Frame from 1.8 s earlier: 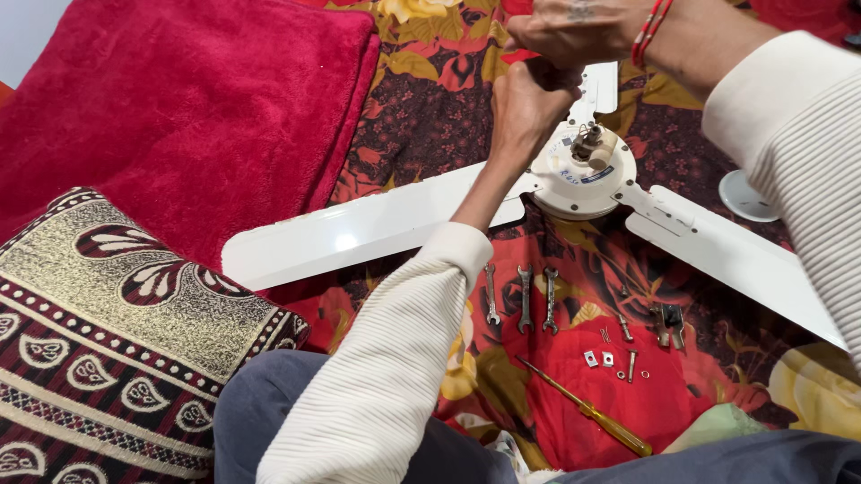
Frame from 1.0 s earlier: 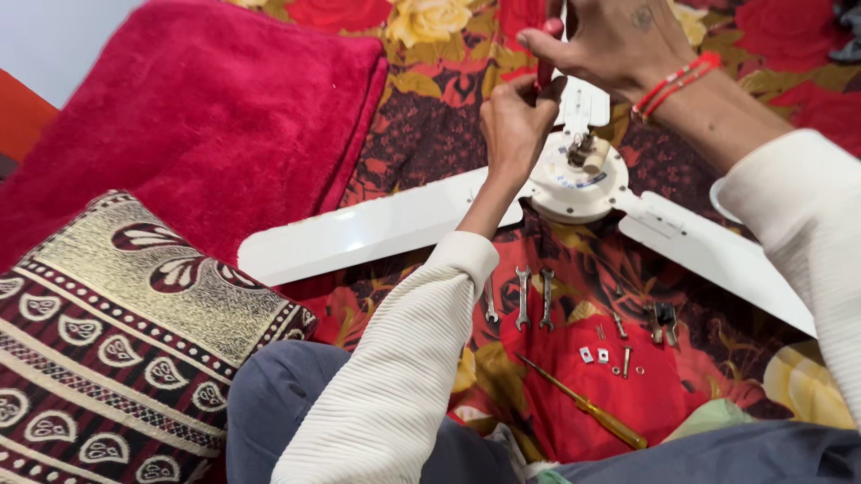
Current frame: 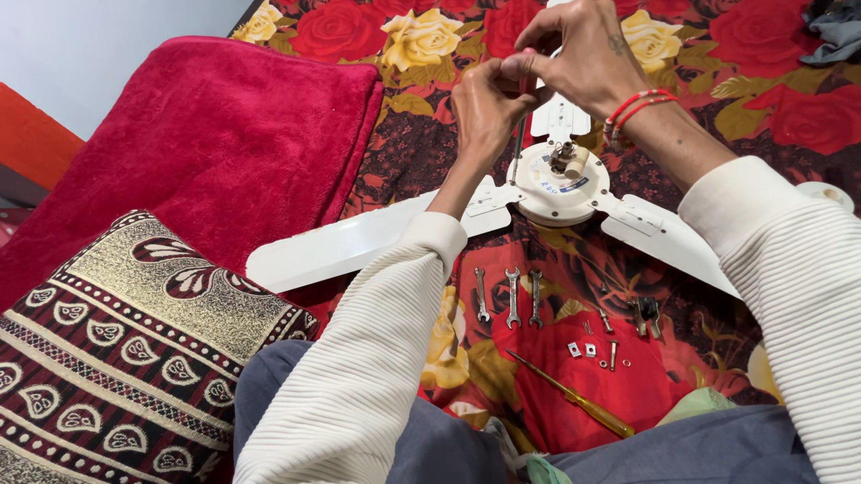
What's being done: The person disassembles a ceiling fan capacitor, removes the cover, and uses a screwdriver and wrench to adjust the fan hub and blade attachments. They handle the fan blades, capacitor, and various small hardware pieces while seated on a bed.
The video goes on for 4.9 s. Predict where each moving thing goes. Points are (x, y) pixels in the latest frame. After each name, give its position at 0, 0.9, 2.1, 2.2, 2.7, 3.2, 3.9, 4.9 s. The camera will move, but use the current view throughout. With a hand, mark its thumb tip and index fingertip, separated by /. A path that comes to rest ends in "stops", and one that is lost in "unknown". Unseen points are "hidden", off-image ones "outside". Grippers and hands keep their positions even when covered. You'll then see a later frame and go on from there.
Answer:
left hand: (537, 90)/(522, 75) (531, 92)/(529, 70) (535, 91)/(527, 69) (535, 85)/(533, 62) (525, 76)/(529, 54) (533, 87)/(528, 67) (533, 82)/(531, 58) (533, 85)/(524, 70)
right hand: (511, 61)/(524, 47) (522, 49)/(512, 38) (513, 48)/(527, 46) (523, 41)/(525, 36) (529, 42)/(534, 42) (524, 49)/(539, 54) (534, 34)/(548, 48) (529, 53)/(552, 55)

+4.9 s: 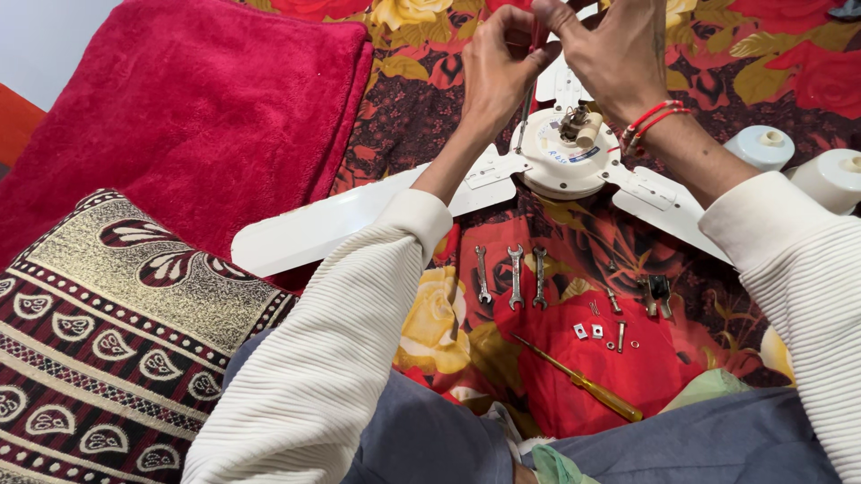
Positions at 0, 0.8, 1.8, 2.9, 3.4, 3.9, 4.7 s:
red-handled screwdriver: (531, 74) (531, 76) (492, 75) (442, 285) (447, 279) (448, 303) (452, 295)
left hand: (547, 46)/(537, 28) (544, 54)/(551, 36) (513, 48)/(510, 4) (486, 292)/(488, 263) (486, 285)/(485, 263) stops
right hand: (551, 4)/(575, 8) outside/(564, 10) outside/(551, 1) (525, 146)/(529, 148) (527, 145)/(532, 142) (613, 266)/(614, 258) (591, 278)/(597, 268)

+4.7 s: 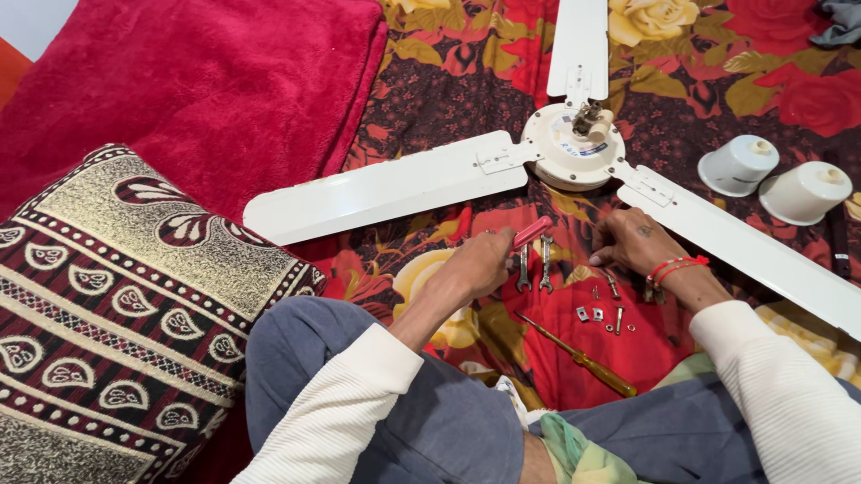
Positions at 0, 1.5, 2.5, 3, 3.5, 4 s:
red-handled screwdriver: (482, 265) (492, 299) stops
white fan blade: (390, 188) (390, 188) (402, 181) (452, 93) (457, 91) (407, 160)
left hand: (507, 261)/(504, 247) (518, 280)/(508, 264) (436, 214)/(424, 144) (465, 138)/(425, 62) (486, 49)/(455, 69) (431, 100)/(352, 109)
right hand: (595, 261)/(601, 252) (593, 263)/(600, 240) (547, 255)/(545, 237) (553, 241)/(557, 217) (472, 272)/(476, 238) (405, 265)/(409, 236)

